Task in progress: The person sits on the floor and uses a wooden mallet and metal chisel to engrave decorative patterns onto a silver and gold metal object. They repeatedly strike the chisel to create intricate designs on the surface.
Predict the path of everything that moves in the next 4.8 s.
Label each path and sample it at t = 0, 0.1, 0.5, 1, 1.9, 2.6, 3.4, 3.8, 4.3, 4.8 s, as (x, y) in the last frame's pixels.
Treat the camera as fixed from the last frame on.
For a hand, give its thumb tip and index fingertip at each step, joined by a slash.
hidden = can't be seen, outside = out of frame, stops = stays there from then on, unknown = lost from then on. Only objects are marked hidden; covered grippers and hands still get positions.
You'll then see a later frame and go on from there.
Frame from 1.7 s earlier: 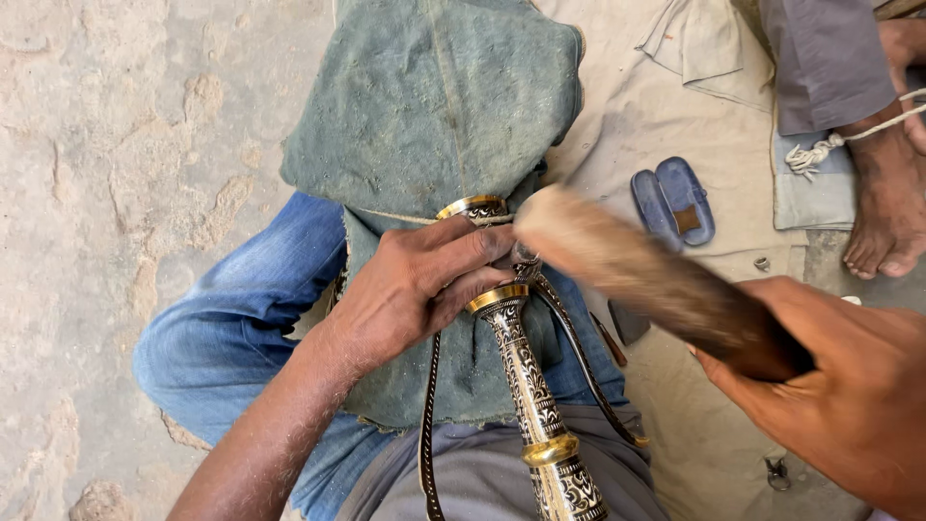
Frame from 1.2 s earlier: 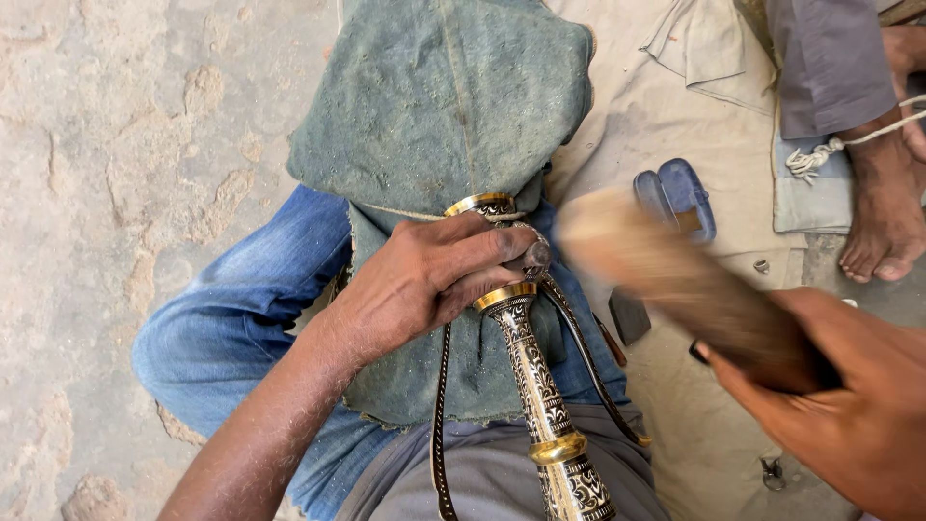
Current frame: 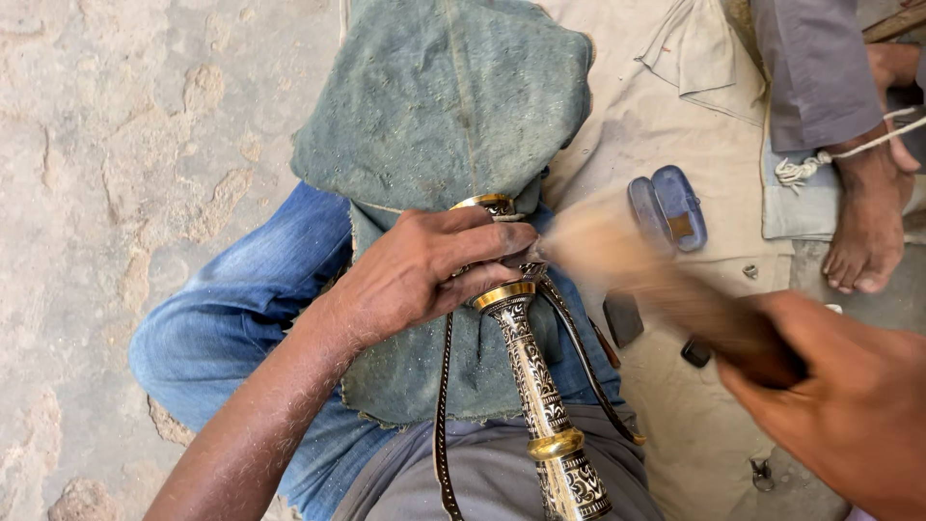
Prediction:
wooden mallet: (674, 294) (715, 283) (646, 313) (827, 276) (657, 246) (834, 247) (780, 297) (717, 318) (679, 322) (783, 297)
metal chisel: (530, 252) (533, 256) (520, 269) (520, 242) (438, 219) (514, 221) (533, 251) (534, 259) (536, 257) (549, 256)
left hand: (519, 281)/(537, 231) (514, 282)/(538, 236) (514, 289)/(535, 246) (524, 275)/(492, 257) (483, 252)/(453, 206) (506, 265)/(498, 222) (518, 279)/(544, 233) (516, 280)/(541, 238) (521, 278)/(550, 236) (523, 278)/(555, 240)
right hand: (719, 362)/(752, 332) (718, 364)/(752, 326) (693, 373)/(718, 331) (725, 363)/(758, 297) (718, 318)/(715, 236) (729, 382)/(750, 346) (728, 386)/(755, 334) (705, 390)/(745, 329) (709, 385)/(742, 328) (705, 370)/(740, 320)

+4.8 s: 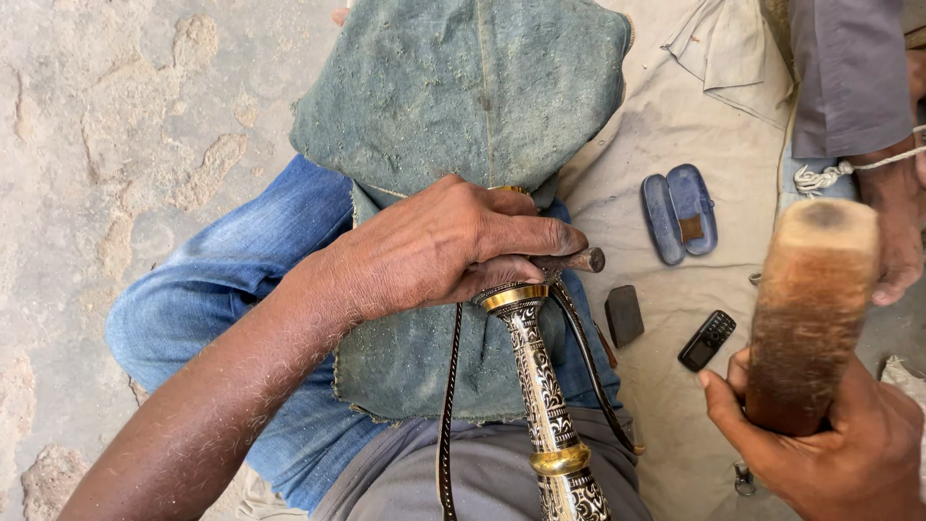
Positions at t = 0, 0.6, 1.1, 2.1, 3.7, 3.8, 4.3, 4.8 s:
wooden mallet: (807, 318) (848, 399) (755, 302) (760, 294) (845, 163) (730, 259) (772, 228) (820, 205)
metal chisel: (570, 262) (574, 259) (561, 225) (565, 242) (559, 197) (554, 204) (568, 205) (574, 205)
left hand: (540, 283)/(578, 245) (547, 282)/(585, 239) (547, 264)/(559, 218) (542, 273)/(579, 217) (550, 239)/(569, 178) (548, 239)/(559, 185) (550, 248)/(570, 188) (551, 248)/(580, 186)
right hand: (715, 387)/(758, 338) (747, 382)/(779, 379) (679, 373)/(695, 334) (742, 361)/(772, 272) (791, 294)/(776, 269) (835, 291)/(811, 261) (817, 338)/(794, 294) (780, 318)/(793, 284)

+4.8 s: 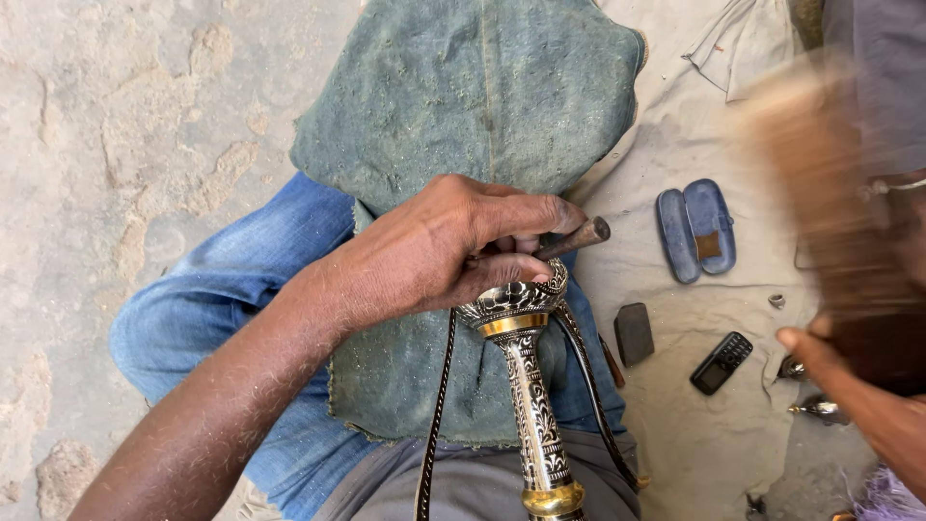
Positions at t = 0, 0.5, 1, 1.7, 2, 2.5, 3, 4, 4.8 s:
wooden mallet: (846, 232) (660, 318) (894, 264) (854, 209) (757, 194) (727, 243) (730, 213) (732, 257) (654, 280)
metal chisel: (573, 240) (557, 232) (573, 223) (512, 209) (517, 217) (514, 231) (525, 224) (530, 236) (329, 311)
left hand: (548, 284)/(580, 220) (551, 282)/(561, 232) (562, 271)/(569, 217) (517, 262)/(510, 204) (526, 268)/(525, 194) (521, 268)/(519, 201) (526, 274)/(533, 198) (523, 274)/(518, 237) (383, 331)/(329, 267)
right hand: (799, 350)/(815, 314) (722, 383)/(731, 302) (793, 334)/(813, 320) (752, 340)/(776, 319) (806, 298)/(824, 274) (796, 310)/(804, 279) (789, 322)/(791, 283) (797, 314)/(804, 302) (636, 365)/(664, 276)

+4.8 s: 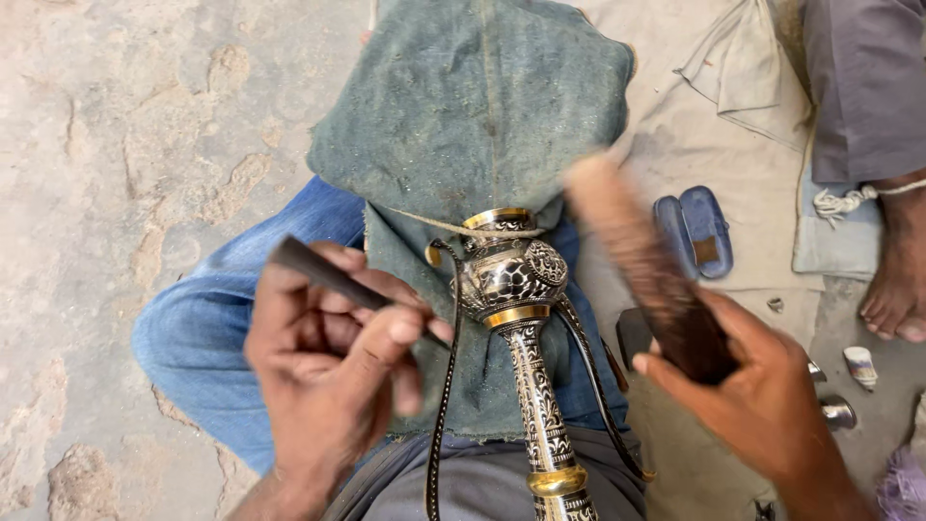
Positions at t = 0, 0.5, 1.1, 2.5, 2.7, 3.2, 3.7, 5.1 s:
wooden mallet: (651, 272) (575, 215) (565, 237) (810, 237) (830, 204) (816, 189) (678, 331) (818, 355)
metal chisel: (352, 288) (448, 230) (433, 243) (574, 215) (578, 219) (567, 212) (381, 327) (591, 263)
left hand: (400, 306)/(351, 250) (452, 242)/(447, 200) (435, 251)/(435, 217) (567, 257)/(581, 200) (567, 258)/(585, 199) (564, 258)/(562, 212) (431, 349)/(394, 349) (574, 297)/(589, 254)
right hand: (636, 354)/(660, 268) (481, 407)/(530, 273) (472, 377)/(507, 296) (728, 340)/(748, 322) (748, 310)/(767, 314) (757, 271)/(762, 216) (655, 357)/(640, 303) (714, 427)/(751, 387)

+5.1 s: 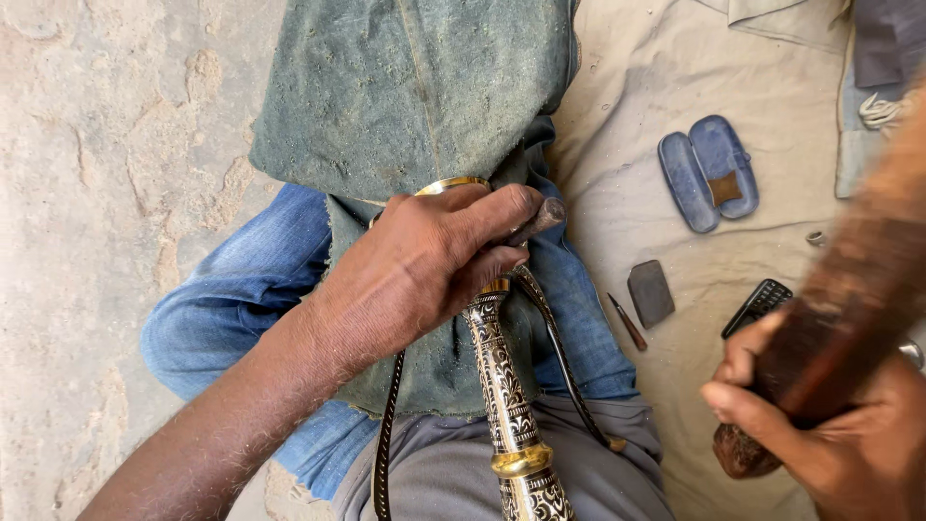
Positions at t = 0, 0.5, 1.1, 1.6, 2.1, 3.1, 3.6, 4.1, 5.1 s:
wooden mallet: (836, 297) (784, 246) (742, 288) (807, 393) (767, 370) (722, 330) (776, 301) (898, 346) (670, 297)
metal chisel: (534, 223) (554, 240) (560, 252) (388, 224) (236, 304) (505, 286) (503, 283) (501, 274) (488, 285)
left hand: (521, 263)/(530, 213) (511, 276)/(559, 225) (525, 280)/(566, 232) (432, 255)/(433, 236) (249, 314)/(237, 291) (476, 310)/(504, 271) (479, 307)/(507, 264) (479, 304)/(511, 255) (469, 308)/(494, 266)
right hand: (717, 387)/(756, 340) (713, 354)/(738, 317) (685, 352)/(707, 342) (669, 390)/(695, 372) (649, 374)/(656, 359) (740, 368)/(780, 320) (750, 337)/(786, 310) (747, 322)/(795, 282) (758, 328)/(795, 282)

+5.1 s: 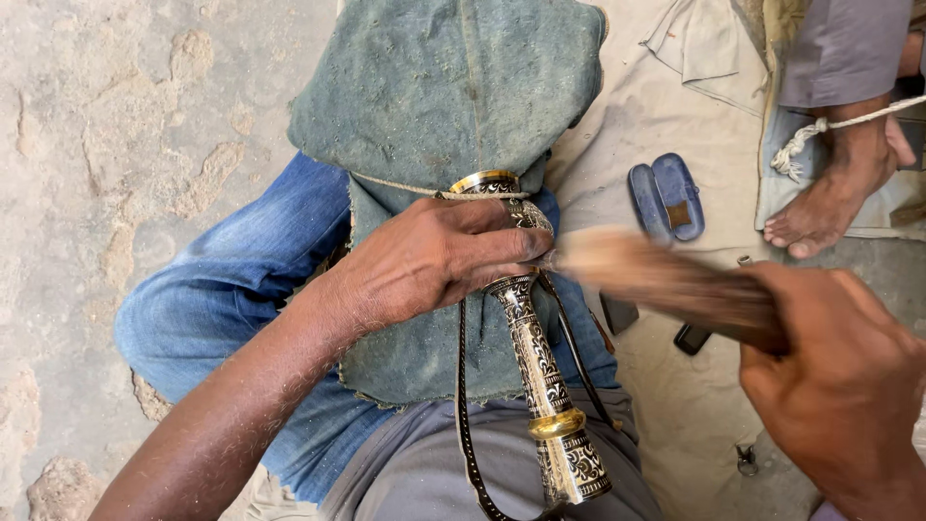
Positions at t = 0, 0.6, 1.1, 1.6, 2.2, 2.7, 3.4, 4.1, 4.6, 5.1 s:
wooden mallet: (673, 287) (655, 290) (746, 226) (761, 264) (738, 254) (686, 267) (704, 262) (734, 249) (821, 206) (718, 192)
metal chisel: (544, 260) (535, 267) (529, 224) (537, 246) (539, 248) (539, 243) (540, 243) (545, 238) (524, 204) (510, 176)
left hand: (525, 280)/(549, 244) (520, 279)/(553, 250) (519, 257)/(538, 203) (521, 263)/(547, 222) (521, 268)/(544, 232) (524, 264)/(545, 230) (525, 259)/(548, 225) (524, 259)/(555, 217) (521, 235)/(545, 189) (510, 220)/(497, 186)
right hand: (743, 310)/(774, 271) (725, 316)/(741, 273) (696, 309)/(721, 273) (736, 309)/(766, 267) (730, 298)/(757, 242) (738, 299)/(754, 251) (732, 284)/(761, 245) (742, 294)/(763, 245) (723, 285)/(748, 243) (732, 256)/(759, 202)

